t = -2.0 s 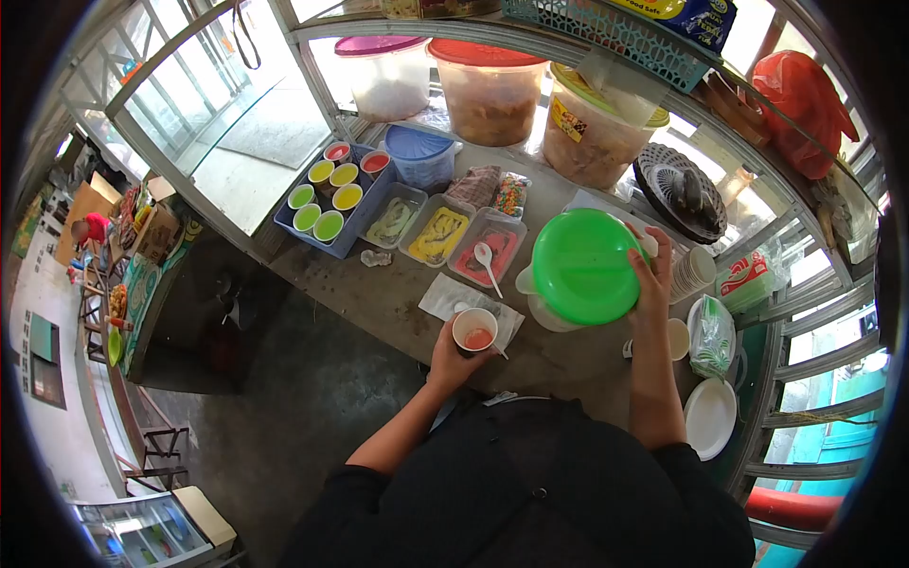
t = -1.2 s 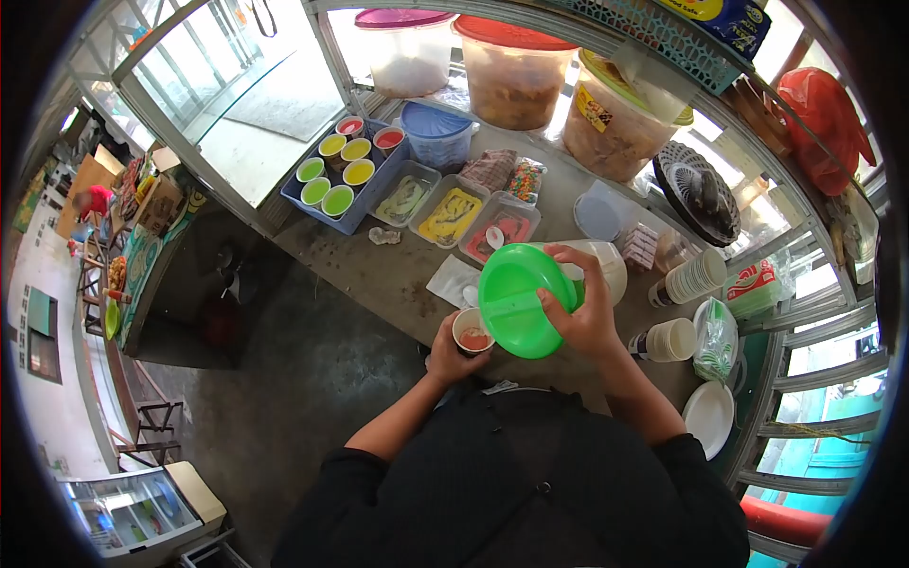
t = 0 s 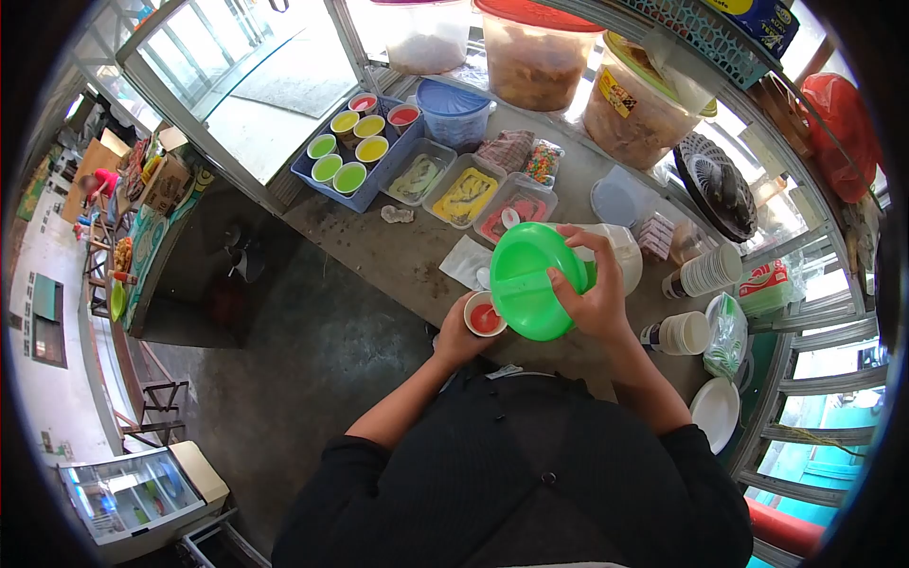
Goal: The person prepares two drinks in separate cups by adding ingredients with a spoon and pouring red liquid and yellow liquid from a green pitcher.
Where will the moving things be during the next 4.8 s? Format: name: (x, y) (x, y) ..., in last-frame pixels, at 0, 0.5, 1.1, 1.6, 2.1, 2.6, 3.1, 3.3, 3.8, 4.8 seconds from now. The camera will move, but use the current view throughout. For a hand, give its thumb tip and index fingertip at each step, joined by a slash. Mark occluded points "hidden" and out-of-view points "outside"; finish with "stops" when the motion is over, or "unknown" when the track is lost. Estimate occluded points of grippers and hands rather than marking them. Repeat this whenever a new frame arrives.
right hand: (554, 273)/(568, 241) (537, 281)/(548, 249) (542, 277)/(555, 246) (538, 274)/(549, 243) (547, 270)/(559, 239) stops

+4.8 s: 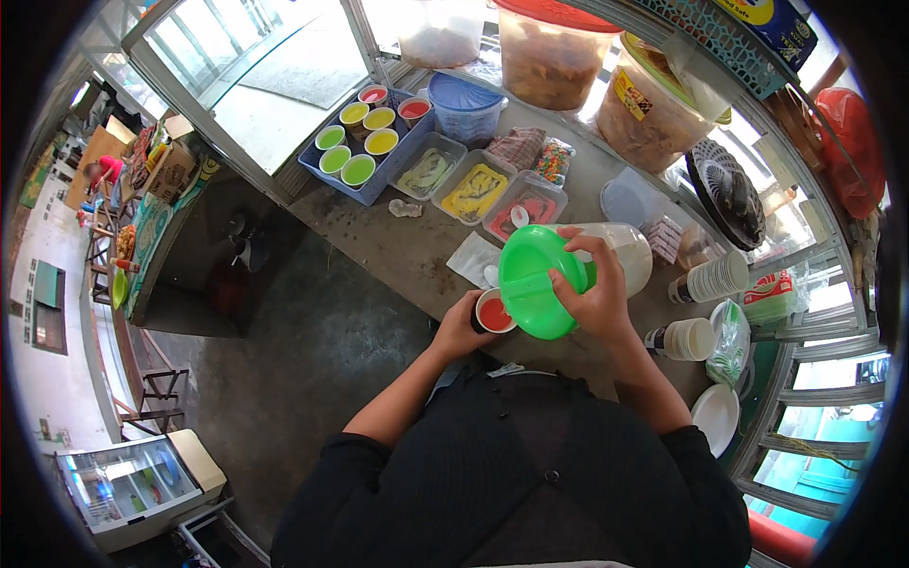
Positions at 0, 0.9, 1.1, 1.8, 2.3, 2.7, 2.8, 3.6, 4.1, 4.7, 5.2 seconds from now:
clear pitcher with green lid: (574, 273) (573, 273) (573, 273) (573, 273) (573, 273) (573, 273) (573, 273) (574, 273) (620, 246) (662, 255) (665, 259)
paper cup with red contents: (494, 312) (494, 312) (494, 312) (495, 312) (495, 312) (495, 312) (495, 312) (495, 312) (496, 307) (483, 307) (451, 268)
left hand: (500, 333)/(488, 294) (500, 334)/(488, 294) (499, 333)/(489, 293) (500, 332)/(493, 294) (500, 332)/(492, 293) (500, 333)/(493, 293) (499, 333)/(492, 293) (497, 333)/(493, 294) (498, 330)/(491, 291) (501, 323)/(484, 290) (472, 286)/(453, 257)
right hand: (556, 275)/(569, 247) (555, 276)/(569, 250) (556, 275)/(569, 250) (554, 277)/(569, 250) (555, 276)/(569, 252) (556, 276)/(570, 252) (555, 276)/(569, 251) (563, 272)/(581, 250) (661, 230)/(686, 215) (727, 249)/(739, 242) (600, 307)/(616, 300)

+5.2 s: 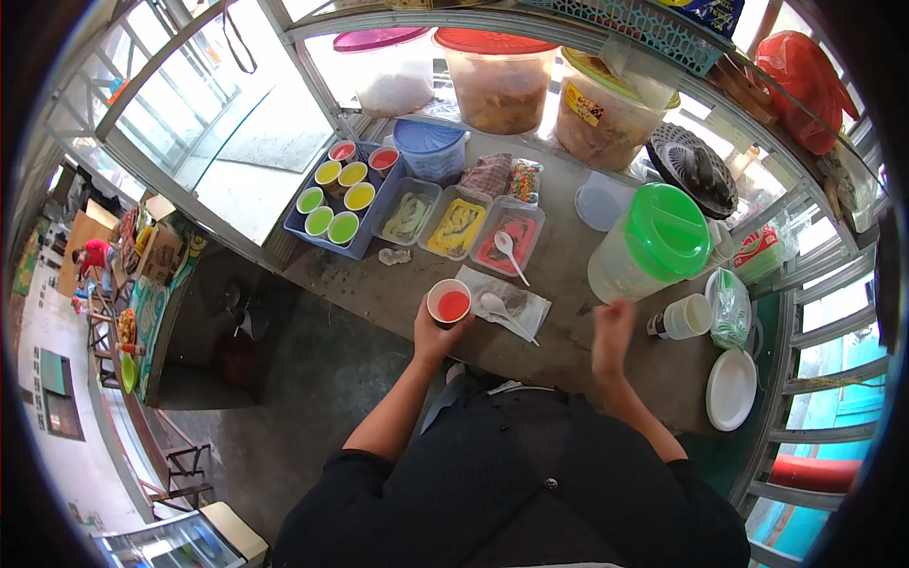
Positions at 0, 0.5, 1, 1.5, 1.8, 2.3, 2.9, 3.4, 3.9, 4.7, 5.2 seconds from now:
paper cup with red contents: (449, 304) (432, 290) stops
white plastic spoon: (506, 315) (502, 313) (508, 289) (417, 281) (422, 285) (428, 279) (421, 282) (424, 282) (427, 282) (423, 275) (420, 285)
left hand: (472, 317)/(449, 293) (444, 310)/(433, 274) stops
right hand: (595, 309)/(609, 299) (528, 339)/(530, 327) (517, 308)/(520, 295) (424, 285)/(425, 277) (439, 302)/(431, 296) (445, 286)/(443, 280) (443, 280)/(437, 278) (421, 301)/(412, 295) (442, 278)/(437, 278) (442, 270)/(436, 269) (434, 292)/(427, 282)

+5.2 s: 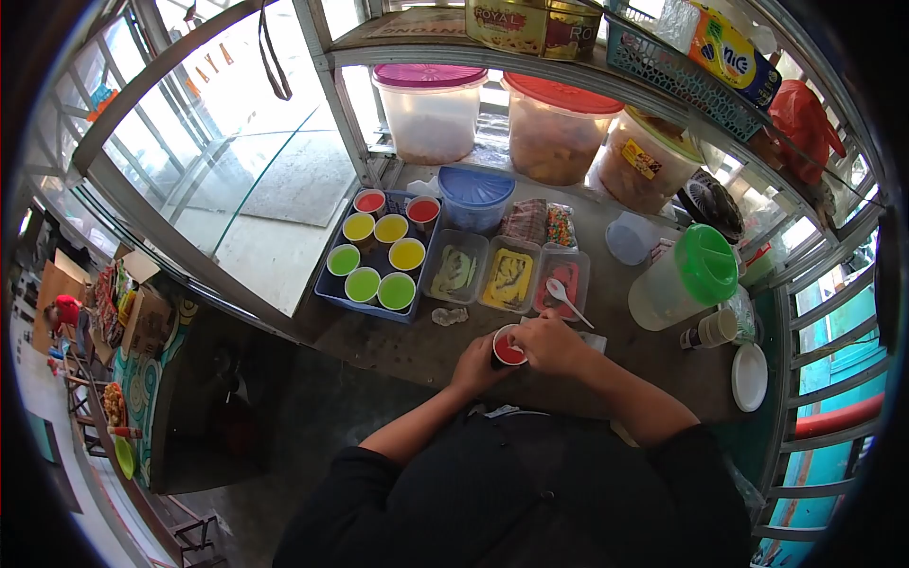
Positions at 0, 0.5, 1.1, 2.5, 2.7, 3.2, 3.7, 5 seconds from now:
right hand: (524, 351)/(514, 342) (529, 345)/(520, 339) (525, 341)/(516, 335) (534, 327)/(526, 329) (535, 326)/(527, 328) (523, 326)/(516, 321) (532, 328)/(526, 325) (538, 347)/(532, 343)

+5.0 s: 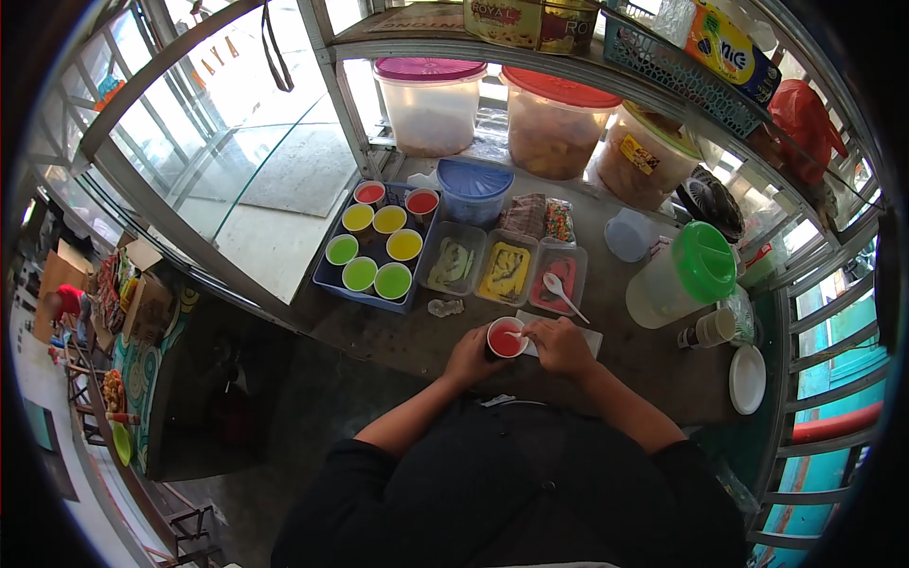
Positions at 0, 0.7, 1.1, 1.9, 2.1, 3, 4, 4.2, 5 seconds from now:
paper cup with red contents: (506, 339) (521, 346) (563, 350) (580, 362) (570, 364) (533, 342) stops
white plastic spoon: (517, 334) (520, 340) (575, 343) (603, 362) (590, 348) (550, 335) stops
white plastic spoon: (562, 294) (562, 294) (562, 294) (562, 294) (562, 294) (564, 282) (563, 306) (564, 324) (563, 317)
left hand: (509, 361)/(497, 325) (541, 357)/(511, 324) (580, 364)/(555, 328) (600, 376)/(568, 341) (593, 378)/(558, 345) (552, 351)/(519, 328) stops
right hand: (531, 339)/(526, 335) (537, 341)/(524, 338) (594, 341)/(587, 338) (616, 359)/(612, 350) (611, 324)/(603, 311) (586, 284)/(584, 282) (603, 306)/(598, 306) (602, 318)/(598, 318) (598, 306)/(593, 304)

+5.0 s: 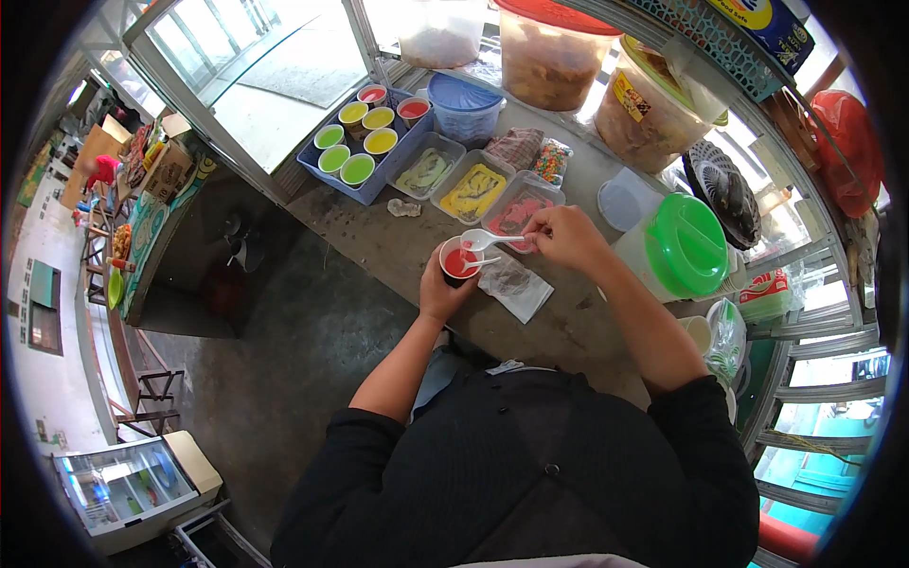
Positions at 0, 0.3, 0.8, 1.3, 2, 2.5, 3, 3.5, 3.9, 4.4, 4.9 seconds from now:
white plastic spoon: (491, 239) (487, 239) (486, 241) (486, 234) (516, 211) stops
right hand: (531, 239)/(529, 236) (528, 235)/(524, 231) (526, 233)/(522, 229) (531, 236)/(525, 232) (527, 260)/(541, 229) (500, 260)/(488, 262) (528, 256)/(512, 249) (517, 259)/(504, 251) (525, 240)/(513, 240) (523, 257)/(516, 257) (509, 261)/(501, 255)

